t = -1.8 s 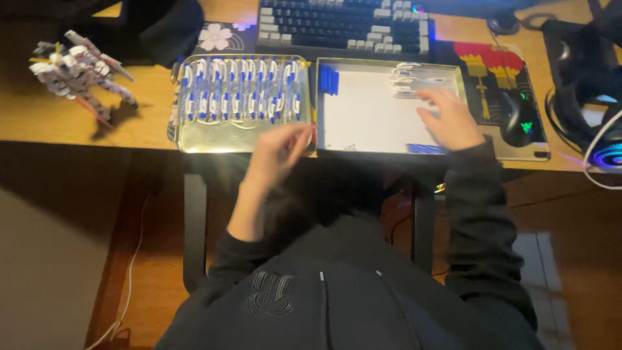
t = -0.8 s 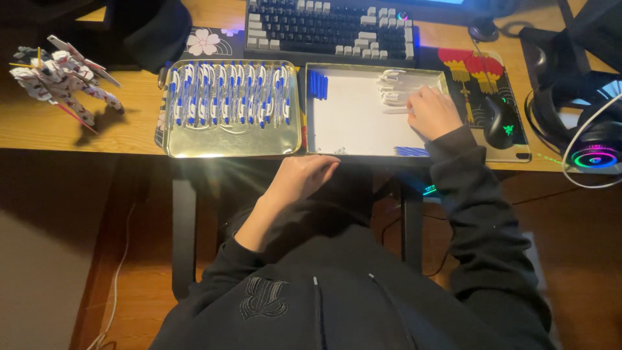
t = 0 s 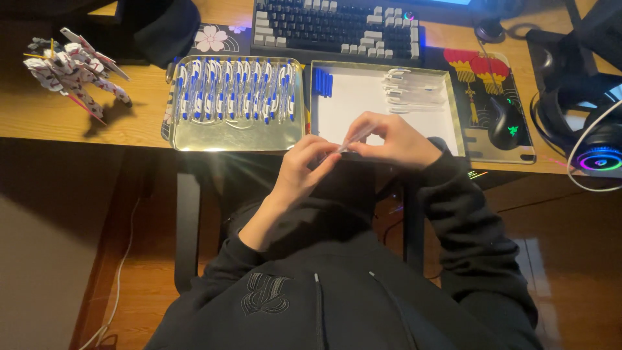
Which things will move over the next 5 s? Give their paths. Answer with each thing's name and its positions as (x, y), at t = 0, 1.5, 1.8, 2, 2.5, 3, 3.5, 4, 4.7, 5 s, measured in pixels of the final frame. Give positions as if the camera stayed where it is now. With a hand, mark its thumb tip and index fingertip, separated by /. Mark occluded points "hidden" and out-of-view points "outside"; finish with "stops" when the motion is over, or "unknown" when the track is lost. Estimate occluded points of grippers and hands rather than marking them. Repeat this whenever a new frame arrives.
clear pen barrel with white clip: (358, 137) (296, 126) (291, 121) (289, 120) (310, 134) (327, 147) (327, 147) (328, 149) (329, 146) (324, 142)
small metal spring: hidden hidden hidden hidden hidden (348, 123) (341, 142) (341, 144) hidden hidden
left hand: (340, 157)/(341, 147) (303, 134)/(299, 127) (297, 130)/(295, 126) (292, 128)/(294, 125) (308, 132)/(316, 136) (330, 157)/(328, 143) (328, 156)/(328, 143) (327, 154)/(330, 144) (329, 152)/(330, 143) (324, 149)/(325, 138)
right hand: (350, 149)/(345, 137) (313, 144)/(313, 131) (317, 123)/(315, 116) (324, 125)/(320, 119) (347, 127)/(352, 124) (351, 130)/(345, 122) (347, 142)/(339, 136) (344, 142)/(339, 141) (421, 141)/(422, 131) (424, 155)/(425, 150)

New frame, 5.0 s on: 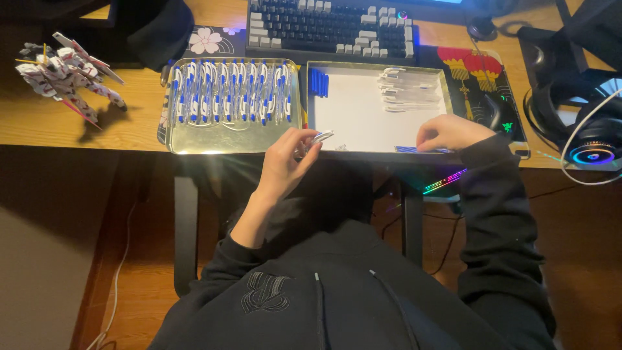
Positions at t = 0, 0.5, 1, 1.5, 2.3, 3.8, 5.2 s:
clear pen barrel with white clip: (318, 139) (317, 138) (317, 139) (315, 142) (315, 145) (295, 130) (312, 141)
thin blue ink refill: (425, 149) (417, 137) (404, 116) (380, 126) (349, 138) hidden hidden
blue pen plunger: hidden hidden hidden hidden (325, 86) (328, 87) (352, 119)
left hand: (318, 146)/(319, 135) (318, 146)/(317, 134) (319, 147)/(317, 137) (314, 146)/(316, 139) (316, 147)/(319, 140) (300, 135)/(297, 125) (315, 146)/(315, 137)
right hand: (418, 150)/(419, 145) (419, 140)/(417, 138) (410, 122)/(403, 112) (382, 132)/(379, 122) (357, 139)/(352, 137) (337, 100)/(330, 94) (353, 118)/(350, 113)

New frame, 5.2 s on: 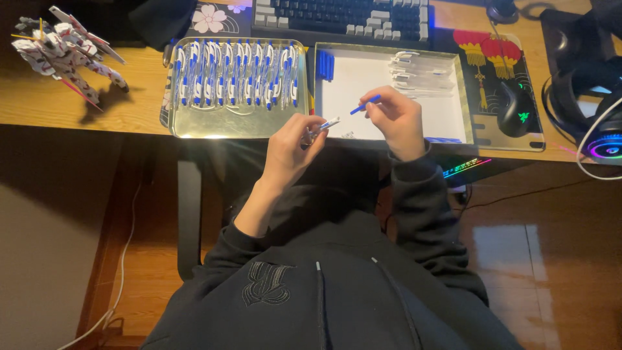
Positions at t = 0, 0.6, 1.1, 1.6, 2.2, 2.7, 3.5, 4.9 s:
clear pen barrel with white clip: (322, 127) (322, 130) (323, 131) (335, 135) (349, 144) (352, 147) (338, 133) (345, 148)
blue pen plunger: (365, 104) (357, 116) (354, 118) (358, 130) (368, 144) hidden hidden hidden
left hand: (325, 132)/(326, 123) (327, 133)/(328, 126) (325, 133)/(329, 127) (328, 137)/(335, 134) (340, 143)/(346, 142) (347, 145)/(349, 144) (335, 136)/(335, 129) (346, 151)/(348, 138)
right hand: (366, 103)/(363, 98) (365, 112)/(360, 106) (358, 115)/(353, 108) (398, 116)/(389, 93) (372, 145)/(376, 95) (366, 154)/(374, 94) (396, 135)/(403, 95) (363, 155)/(368, 99)

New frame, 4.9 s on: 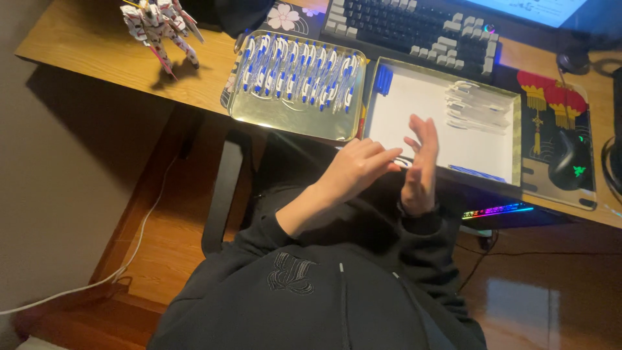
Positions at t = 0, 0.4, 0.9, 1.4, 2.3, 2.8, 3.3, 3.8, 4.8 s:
clear pen barrel with white clip: (397, 161) (344, 110) (274, 43) (286, 47) hidden hidden hidden hidden hidden
clear pen barrel with white clip: (469, 126) (469, 126) (469, 126) (469, 126) (469, 126) (469, 126) (469, 126) (465, 131) (377, 143)
left hand: (396, 165)/(401, 152) (302, 65)/(302, 70) (290, 41)/(283, 37) (291, 44)/(290, 36) (287, 82)/(285, 79) (294, 81)/(292, 73) (389, 161)/(404, 157) (392, 156)/(401, 154) (382, 145)/(382, 148)
right hand: (417, 171)/(430, 119) (510, 158)/(511, 127) (486, 146)/(496, 123) (483, 142)/(490, 122) (474, 141)/(489, 125) (493, 133)/(498, 119) (470, 133)/(478, 117) (466, 135)/(472, 132) (379, 148)/(378, 132)

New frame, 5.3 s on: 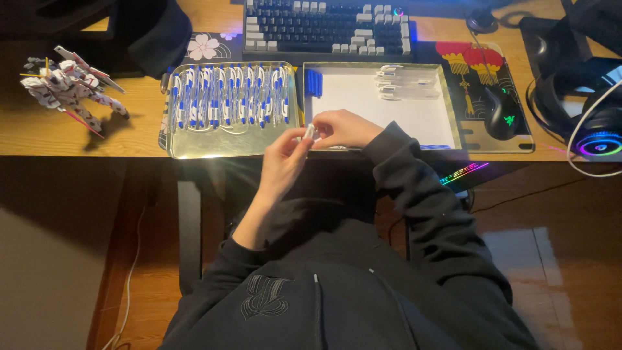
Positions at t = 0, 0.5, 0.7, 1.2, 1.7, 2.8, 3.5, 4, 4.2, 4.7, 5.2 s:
clear pen barrel with white clip: (307, 135) (282, 118) (282, 118) (282, 118) (283, 119) (318, 139) (317, 141) (313, 135) (311, 136) (303, 135) (320, 149)
thin blue ink refill: hidden hidden hidden hidden hidden hidden hidden hidden (419, 148) (418, 138) (376, 148)
small metal spring: hidden hidden hidden hidden (317, 126) (334, 131) (332, 133) (326, 129) (325, 129) hidden hidden
left hand: (312, 140)/(312, 133) (287, 128)/(283, 116) (286, 128)/(282, 116) (285, 128)/(282, 117) (287, 128)/(284, 117) (316, 146)/(318, 138) (316, 147)/(319, 139) (313, 143)/(314, 134) (313, 143)/(314, 133) (307, 141)/(308, 132) (330, 161)/(327, 146)
right hand: (312, 150)/(314, 136) (308, 140)/(312, 127) (309, 135)/(309, 126) (313, 128)/(314, 122) (325, 124)/(318, 117) (339, 131)/(335, 125) (332, 136)/(328, 129) (416, 151)/(417, 148) (417, 149)/(418, 147) (417, 137)/(416, 136) (381, 148)/(372, 141)

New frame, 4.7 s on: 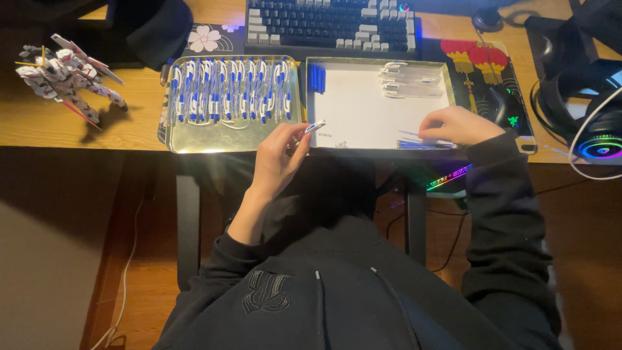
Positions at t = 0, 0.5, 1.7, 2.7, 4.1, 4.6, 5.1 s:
clear pen barrel with white clip: (308, 130) (325, 145) (320, 143) (321, 145) (295, 132) (296, 135) (299, 137)
thin blue ink refill: (422, 136) (380, 145) (375, 128) (358, 133) (311, 122) hidden hidden
blue pen plunger: hidden hidden (320, 81) (320, 81) (320, 81) (323, 79) (349, 93)
left hand: (311, 136)/(312, 128) (334, 157)/(331, 142) (326, 148)/(329, 140) (322, 151)/(334, 137) (304, 136)/(303, 124) (306, 135)/(309, 124) (309, 139)/(312, 127)
right hand: (421, 135)/(420, 134) (385, 145)/(376, 138) (394, 119)/(383, 123) (370, 126)/(362, 130) (355, 79)/(340, 76) (331, 99)/(321, 76) (350, 97)/(348, 93)

